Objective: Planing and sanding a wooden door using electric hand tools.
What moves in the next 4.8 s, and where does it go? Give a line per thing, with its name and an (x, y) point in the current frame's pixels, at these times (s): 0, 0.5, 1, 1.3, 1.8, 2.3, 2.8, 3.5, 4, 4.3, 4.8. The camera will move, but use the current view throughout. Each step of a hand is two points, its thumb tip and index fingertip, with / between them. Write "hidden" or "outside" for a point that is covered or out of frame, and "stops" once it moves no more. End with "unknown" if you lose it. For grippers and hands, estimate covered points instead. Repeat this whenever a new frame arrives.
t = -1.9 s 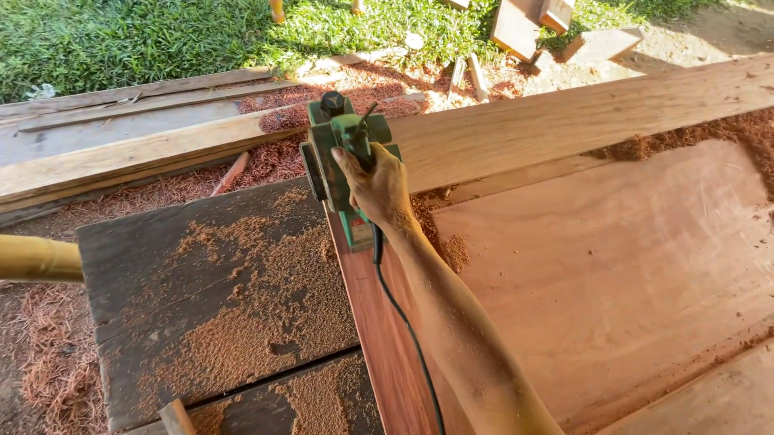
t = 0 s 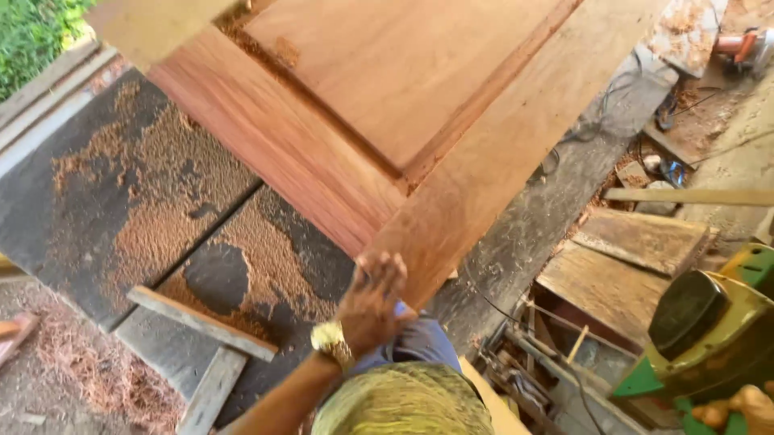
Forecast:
green electric hand planer: hidden (663, 362) (625, 340) (599, 324) (658, 327) (604, 429) (457, 400) (412, 367) (424, 350) (434, 340) (448, 322)
left hand: (412, 311)/(407, 272) (390, 249)/(360, 203) (394, 286)/(369, 249) (359, 279)/(347, 274) (561, 429)/(591, 397) outside outside/(382, 400) (371, 404)/(358, 386) (386, 384)/(365, 369) (395, 371)/(374, 357) (413, 348)/(388, 338)

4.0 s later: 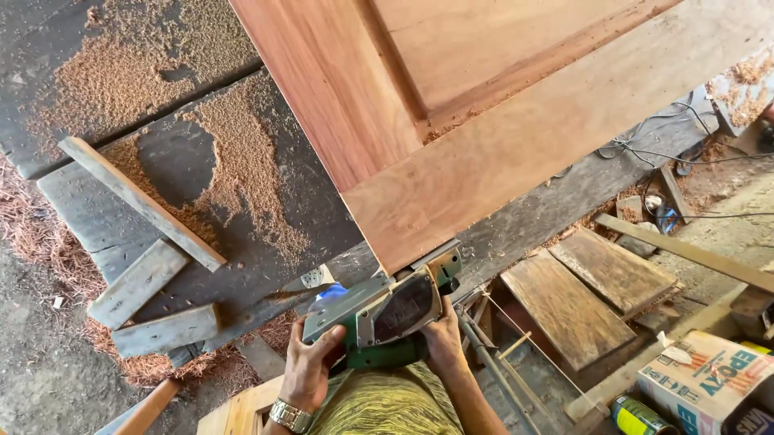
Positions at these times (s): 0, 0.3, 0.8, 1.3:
green electric hand planer: (385, 314) (398, 308) (417, 296) (431, 283)
left hand: (337, 333)/(318, 313) (350, 324)/(331, 305) (376, 307)/(351, 291) (392, 290)/(364, 275)
right hand: (414, 314)/(421, 291) (425, 310)/(430, 286) (445, 297)/(450, 278) (458, 283)/(461, 264)

